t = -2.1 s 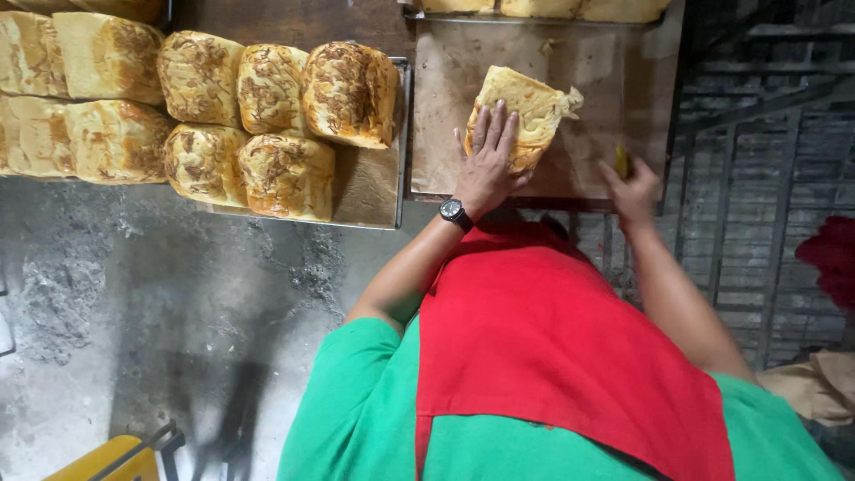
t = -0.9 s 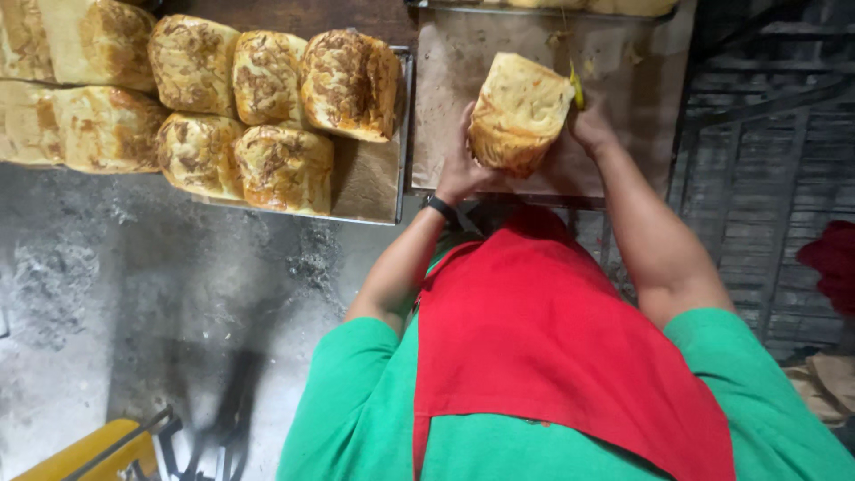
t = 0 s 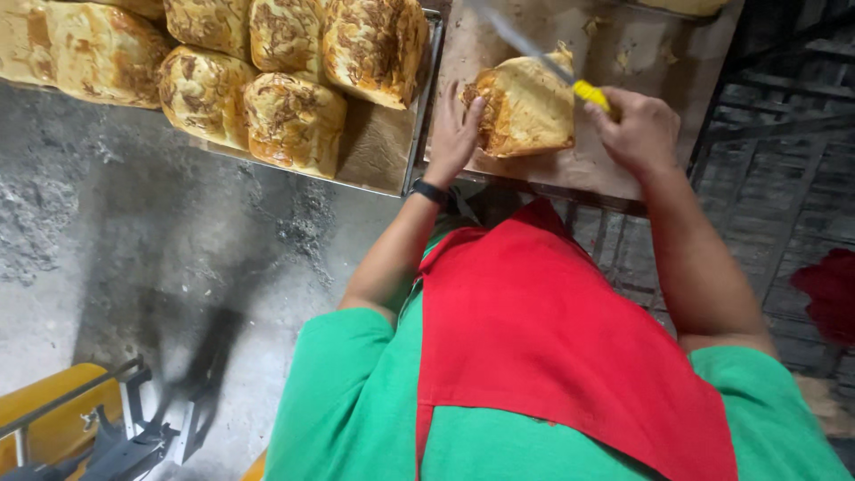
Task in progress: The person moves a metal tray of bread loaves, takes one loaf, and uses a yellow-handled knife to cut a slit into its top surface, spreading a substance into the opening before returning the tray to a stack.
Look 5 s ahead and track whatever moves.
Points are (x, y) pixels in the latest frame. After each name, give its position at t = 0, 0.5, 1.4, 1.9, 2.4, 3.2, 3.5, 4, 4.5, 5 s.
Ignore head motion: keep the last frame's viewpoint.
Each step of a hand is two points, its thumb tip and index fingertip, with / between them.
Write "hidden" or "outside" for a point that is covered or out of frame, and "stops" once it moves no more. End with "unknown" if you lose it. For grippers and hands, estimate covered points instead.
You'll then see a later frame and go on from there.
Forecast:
golden bread loaf: (521, 107) (537, 106) (543, 102) (539, 109) (543, 117) (553, 109) (554, 107) (553, 110) (555, 108) (562, 116)
yellow-handled knife: (550, 65) (587, 92) (586, 35) (579, 28) (627, 85) (601, 166) (611, 170) (577, 132) (596, 115) (622, 137)
left hand: (478, 102)/(457, 83) (508, 106)/(493, 72) (512, 103)/(500, 68) (545, 51)/(544, 50) (511, 170)/(524, 81) (543, 144)/(504, 72) (544, 145)/(505, 75) (544, 148)/(506, 78) (543, 150)/(508, 77) (542, 165)/(520, 74)
right hand: (588, 106)/(603, 92) (623, 130)/(637, 119) (600, 73)/(608, 69) (566, 44)/(572, 47) (625, 120)/(639, 114) (622, 207)/(635, 195) (634, 214)/(648, 202) (604, 180)/(617, 170) (620, 176)/(631, 169) (633, 176)/(642, 177)

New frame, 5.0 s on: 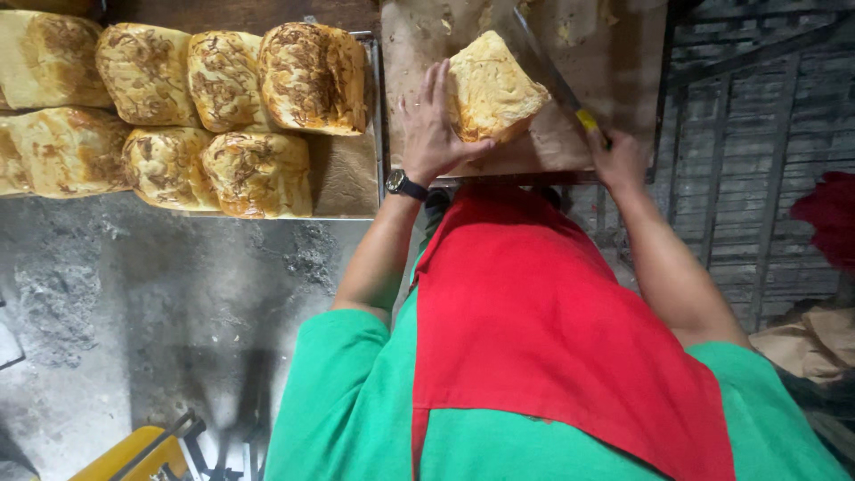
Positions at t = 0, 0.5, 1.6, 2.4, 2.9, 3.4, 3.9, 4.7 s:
golden bread loaf: (494, 90) (423, 132) (407, 107) (138, 251) (1, 310) outside outside (8, 340)
golden bread loaf: (258, 174) (258, 174) (258, 174) (258, 174) (258, 174) (258, 174) (258, 174) (171, 209)
yellow-handled knife: (565, 94) (349, 109) stops
left hand: (490, 143)/(440, 60) (455, 191)/(406, 117) (429, 164)/(405, 119) (337, 193)/(323, 180) (236, 216)/(195, 197) (217, 234)/(176, 213) (216, 240)/(192, 225) (221, 210)/(230, 200)
right hand: (590, 129)/(602, 127) (501, 127)/(502, 122) (574, 129)/(556, 109) (367, 103)/(353, 117) (302, 176)/(292, 174) (278, 184)/(272, 167) (326, 136)/(317, 113) (200, 145)/(196, 118)

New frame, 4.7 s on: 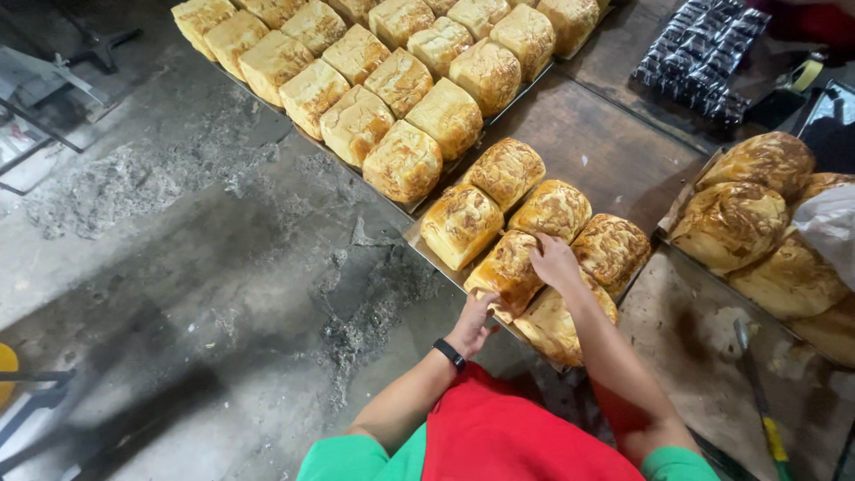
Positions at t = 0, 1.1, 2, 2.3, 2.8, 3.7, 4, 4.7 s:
golden bread loaf: (505, 274) (494, 300) (640, 326) (665, 347) (637, 356) (675, 341) (670, 356) (676, 361)
yellow-handled knife: (760, 401) (760, 401) (760, 401) (760, 401) (760, 401) (792, 397) (811, 360) (834, 390)
left hand: (497, 294)/(486, 287) (460, 326)/(472, 322) (563, 332)/(560, 300) (601, 334)/(599, 313) (592, 318)/(592, 319) (639, 335)/(626, 301) (636, 343)/(629, 315) (639, 352)/(638, 323)
right hand: (531, 249)/(540, 233) (520, 294)/(528, 270) (695, 348)/(700, 318) (708, 359)/(709, 339) (696, 377)/(703, 361) (722, 386)/(730, 382) (706, 386)/(711, 379) (730, 415)/(737, 406)

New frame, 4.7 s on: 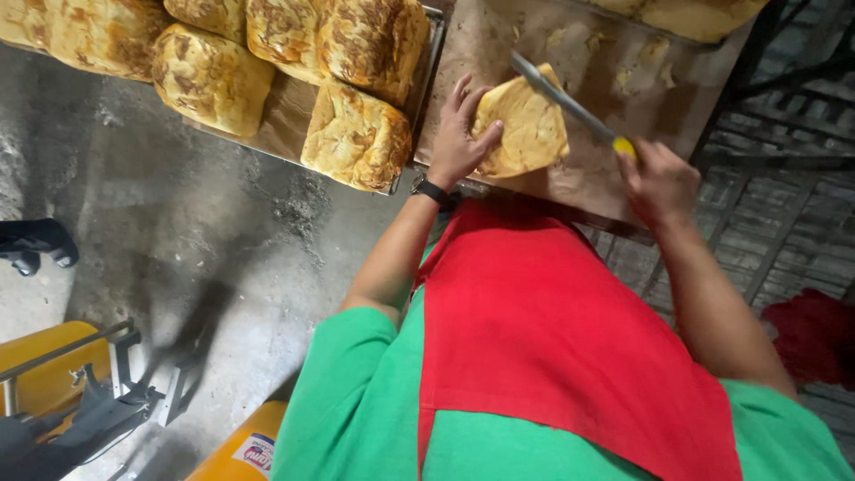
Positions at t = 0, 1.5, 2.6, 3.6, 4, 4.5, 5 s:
golden bread loaf: (521, 124) (519, 128) (524, 121) (499, 115) (508, 130) (545, 95) (563, 61)
yellow-handled knife: (583, 115) (575, 133) (585, 94) (444, 47) (446, 82) (611, 3) (637, 36)
left hand: (500, 127)/(489, 91) (504, 133)/(490, 94) (505, 137)/(491, 97) (492, 127)/(470, 80) (497, 157)/(482, 95) (517, 94)/(479, 49) (554, 109)/(515, 33)
right hand: (613, 148)/(623, 133) (600, 163)/(607, 150) (605, 132)/(614, 122) (515, 45)/(533, 30) (516, 69)/(535, 57) (622, 3)/outside (623, 96)/(629, 85)

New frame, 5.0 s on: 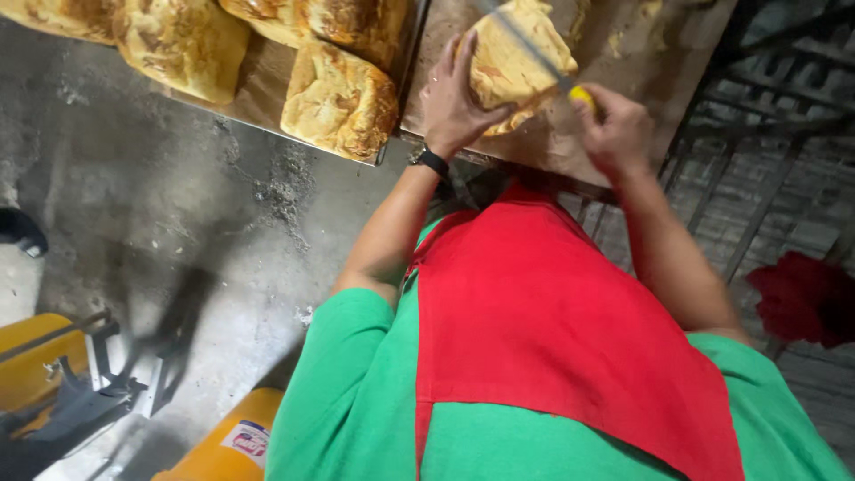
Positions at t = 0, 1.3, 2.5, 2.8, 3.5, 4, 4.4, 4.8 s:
yellow-handled knife: (545, 61) (593, 68) (658, 30) (601, 53) (570, 41) (564, 37) (578, 42) (615, 81)
left hand: (511, 113)/(469, 34) (508, 113)/(465, 39) (498, 135)/(442, 54) (504, 106)/(463, 36) (487, 73)/(455, 64) (497, 51)/(486, 17) stops
right hand: (578, 102)/(586, 90) (591, 85)/(597, 78) (634, 58)/(633, 36) (577, 70)/(574, 64) (605, 73)/(611, 65) (607, 85)/(617, 78) (621, 85)/(633, 75) (651, 124)/(657, 116)

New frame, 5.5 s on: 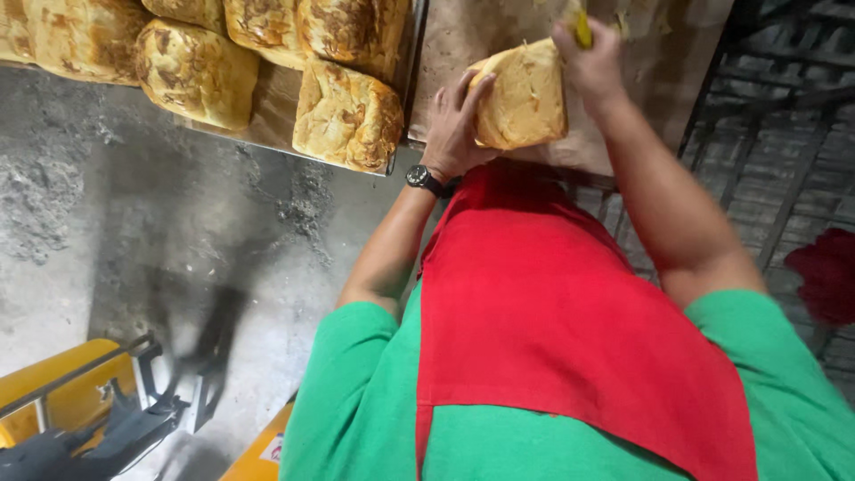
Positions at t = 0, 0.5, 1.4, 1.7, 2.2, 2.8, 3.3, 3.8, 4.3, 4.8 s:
golden bread loaf: (518, 96) (515, 81) (515, 76) (513, 73) (515, 71) (518, 74) (518, 76) (527, 59) (517, 34) (555, 58)
yellow-handled knife: (580, 24) (597, 44) (555, 96) (561, 97) (547, 65) (603, 98) (581, 30) (618, 7) outside (605, 46)
left hand: (500, 151)/(490, 74) (514, 123)/(469, 51) (516, 129)/(477, 66) (516, 127)/(478, 70) (514, 128)/(477, 73) (512, 131)/(476, 71) (512, 135)/(480, 73) (513, 121)/(459, 55) (489, 100)/(449, 39) (543, 67)/(494, 7)
right hand: (558, 32)/(562, 42) (605, 46)/(620, 44) (600, 142)/(612, 134) (607, 140)/(618, 134) (591, 112)/(602, 103) (592, 131)/(605, 123) (558, 36)/(563, 42) (658, 43)/(674, 34) (667, 33)/(669, 22) (596, 81)/(572, 78)

